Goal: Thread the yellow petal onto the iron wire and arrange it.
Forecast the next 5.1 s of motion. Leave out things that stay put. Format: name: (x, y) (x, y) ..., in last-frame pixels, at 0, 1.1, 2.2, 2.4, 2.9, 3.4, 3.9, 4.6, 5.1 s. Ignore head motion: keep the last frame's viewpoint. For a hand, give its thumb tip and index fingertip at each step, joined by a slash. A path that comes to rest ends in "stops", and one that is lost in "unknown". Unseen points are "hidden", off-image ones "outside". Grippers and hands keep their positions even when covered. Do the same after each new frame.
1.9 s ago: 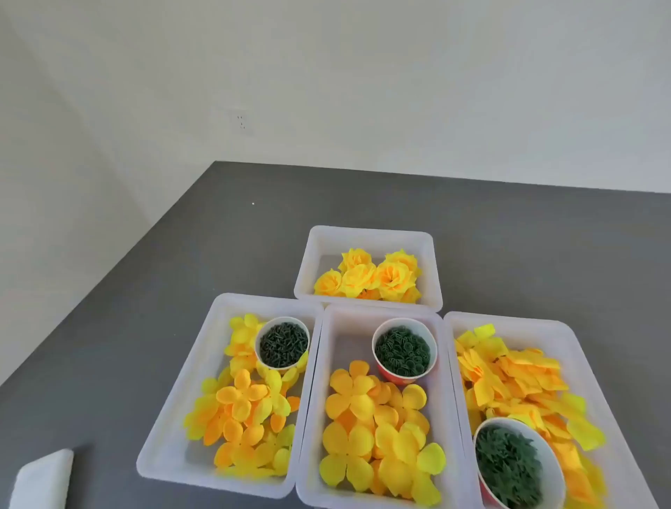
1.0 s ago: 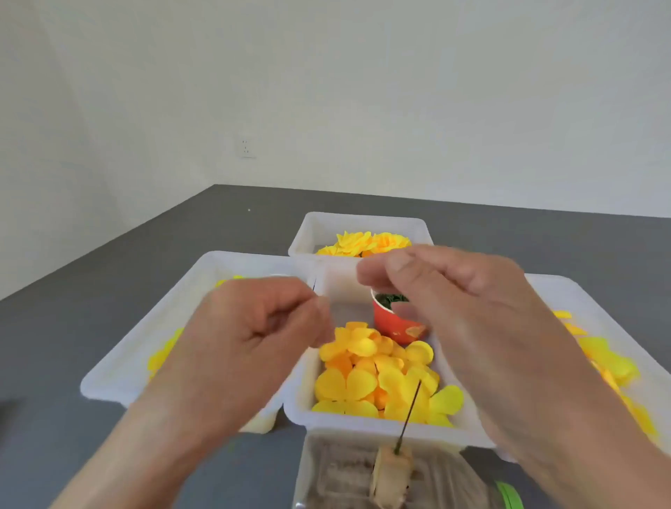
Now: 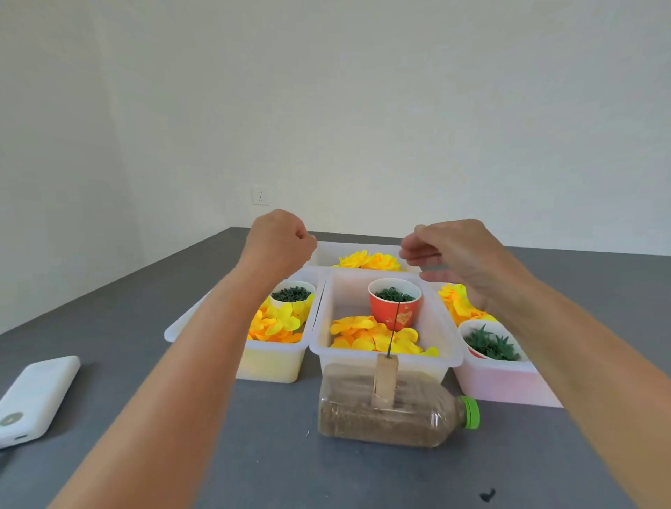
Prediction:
small orange-yellow fabric petal: (269, 323) (269, 323) (281, 318) (284, 306) (269, 306) (289, 297) (291, 291) (303, 292) (299, 291)
left hand: (298, 237)/(298, 254) (264, 280)/(265, 287) (287, 301)/(282, 307) (293, 286)/(291, 289) (260, 279)/(259, 272) (286, 272)/(283, 279) (289, 280)/(289, 284) (300, 276)/(302, 278) (295, 282)/(294, 278)
right hand: (410, 237)/(401, 247) (314, 280)/(307, 283) (296, 305)/(304, 319) (293, 304)/(284, 301) (288, 308)/(284, 290) (296, 288)/(299, 296) (296, 286)/(296, 285) (305, 282)/(309, 291) (307, 285)/(308, 283)

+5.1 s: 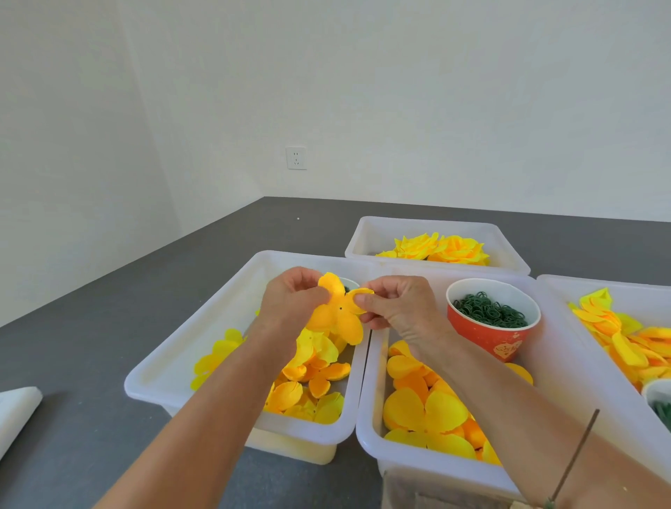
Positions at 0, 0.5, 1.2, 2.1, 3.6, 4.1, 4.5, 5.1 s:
small orange-yellow fabric petal: (339, 307) (332, 309) (341, 312) (349, 309) (386, 305) (372, 303) (378, 311) (367, 317)
left hand: (333, 291)/(332, 284) (345, 291)/(355, 291) (352, 296)/(354, 294) (362, 294)/(362, 290) (380, 289)/(382, 290) (372, 288)/(370, 294) (391, 301)/(379, 301) (380, 299)/(379, 295)
right hand: (352, 297)/(353, 292) (353, 290)/(348, 296) (357, 292)/(350, 301) (362, 296)/(369, 301) (393, 282)/(388, 290) (388, 298)/(391, 311) (391, 294)/(397, 310) (384, 306)/(386, 316)

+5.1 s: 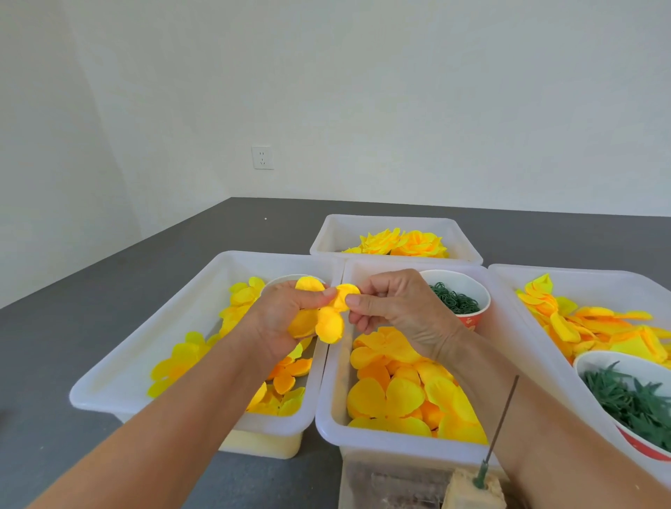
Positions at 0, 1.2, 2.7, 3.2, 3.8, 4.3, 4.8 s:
small orange-yellow fabric petal: (324, 309) (331, 300) (339, 302) (337, 307) (345, 312) (347, 301) (330, 302)
left hand: (338, 292)/(339, 289) (345, 284)/(325, 295) (330, 280)/(341, 290) (324, 278)/(326, 298) (332, 286)/(335, 299) (330, 279)/(338, 288) (319, 284)/(329, 286)
right hand: (342, 299)/(345, 308) (347, 282)/(351, 288) (351, 285)/(349, 287) (349, 285)/(355, 297) (344, 289)/(351, 305) (351, 279)/(352, 287) (341, 280)/(343, 284)

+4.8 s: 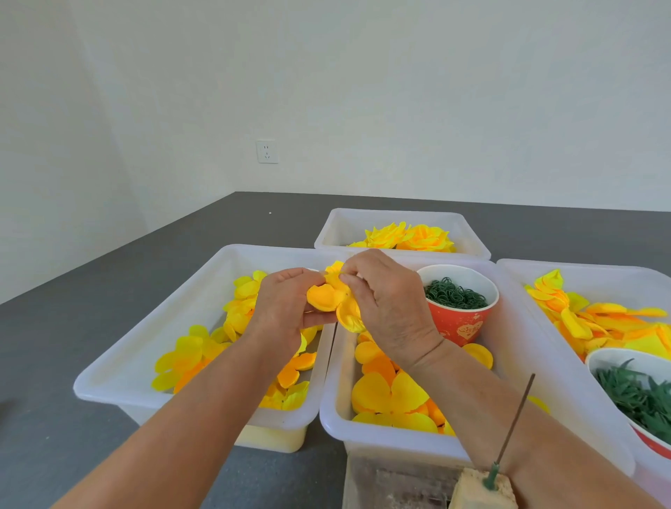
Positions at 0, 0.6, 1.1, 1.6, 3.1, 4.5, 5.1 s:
small orange-yellow fabric petal: (334, 296) (318, 287) (277, 275) (263, 299) (261, 325) stops
small lemon-yellow fabric petal: hidden (337, 289) (336, 284) (305, 314) hidden hidden hidden
large orange-yellow fabric petal: hidden hidden hidden hidden (395, 340) (446, 319) (429, 318)
left hand: (324, 277)/(334, 279) (305, 278)/(306, 269) (253, 268)/(250, 256) (250, 298)/(243, 284) (355, 286)/(374, 292) (442, 322)/(440, 319) (427, 275)/(421, 298)
right hand: (346, 273)/(349, 277) (336, 286)/(325, 274) (345, 265)/(347, 261) (321, 304)/(332, 293) (424, 337)/(421, 331) (432, 300)/(427, 325) (432, 289)/(424, 299)

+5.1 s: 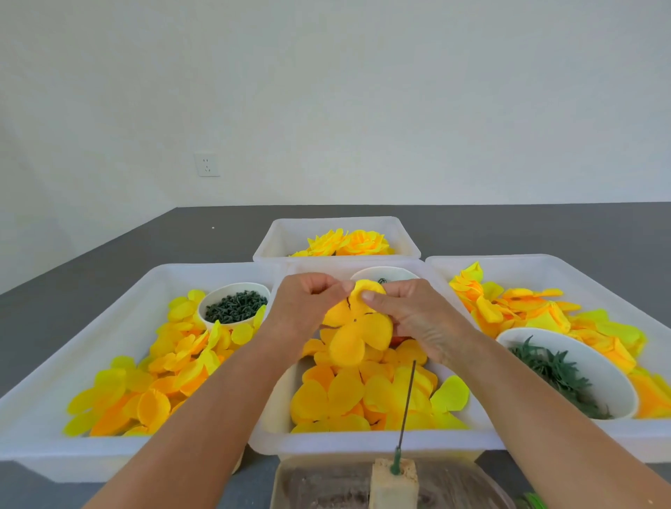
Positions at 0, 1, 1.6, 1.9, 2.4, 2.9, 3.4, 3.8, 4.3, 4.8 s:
large orange-yellow fabric petal: (358, 320) (363, 321) (356, 314) (360, 324) (361, 323) (363, 315) (364, 313) (355, 307) (364, 294) (365, 284)
large yellow fabric petal: hidden hidden hidden hidden hidden hidden hidden hidden (387, 277) (412, 283)
left hand: (352, 279)/(349, 302) (353, 300)/(346, 307) (346, 295)/(339, 280) (360, 296)/(357, 299) (358, 301)/(361, 299) (360, 286)/(361, 292) (364, 291)/(354, 292) (352, 286)/(344, 296) (351, 280)/(350, 273) (345, 279)/(340, 284)
right hand: (358, 292)/(352, 302) (359, 295)/(369, 308) (370, 297)/(363, 285) (361, 295)/(364, 287) (362, 293)/(361, 295) (365, 288)/(393, 301) (365, 280)/(381, 301) (361, 285)/(356, 301) (380, 271)/(386, 280) (422, 270)/(425, 280)

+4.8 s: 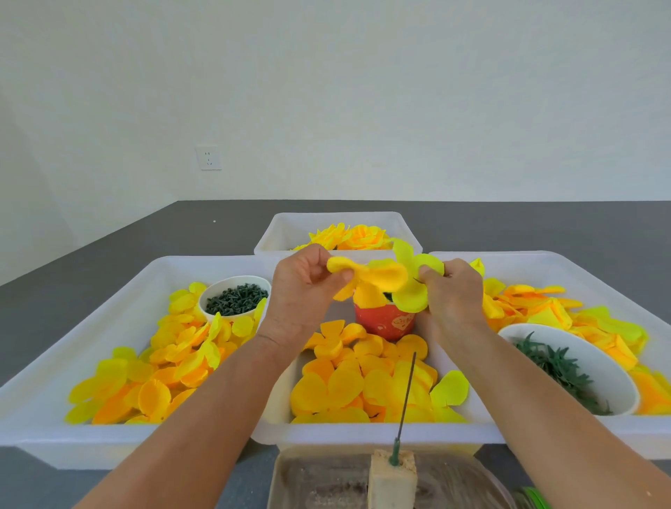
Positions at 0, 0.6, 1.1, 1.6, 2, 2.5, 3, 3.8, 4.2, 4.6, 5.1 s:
large orange-yellow fabric petal: (366, 278) (336, 276) (369, 290) (358, 312) (367, 316) (370, 317) (361, 314) (325, 294) (333, 316) (334, 326) (338, 341)
large yellow fabric petal: (413, 276) (375, 335) (380, 361) (380, 361) (380, 361) (380, 361) (380, 361) (380, 361) (380, 361) hidden hidden
large lemon-yellow fabric petal: hidden hidden hidden hidden hidden (381, 308) (372, 305) (382, 283) (389, 301) (378, 339) (381, 362)
left hand: (346, 273)/(340, 278) (324, 259)/(320, 267) (355, 285)/(340, 297) (366, 272)/(360, 280) (370, 284)/(359, 284) (364, 283)/(365, 286) (348, 284)/(362, 282) (322, 275)/(320, 270) (329, 284)/(335, 281) (336, 286)/(344, 282) (369, 260)/(374, 264)
right hand: (423, 265)/(426, 275) (365, 320)/(373, 309) (378, 271)/(389, 294) (357, 289)/(366, 298) (364, 280)/(384, 302) (376, 276)/(382, 268) (357, 291)/(352, 285) (385, 255)/(391, 272) (373, 268)/(392, 290) (360, 323)/(357, 300) (390, 268)/(385, 266)

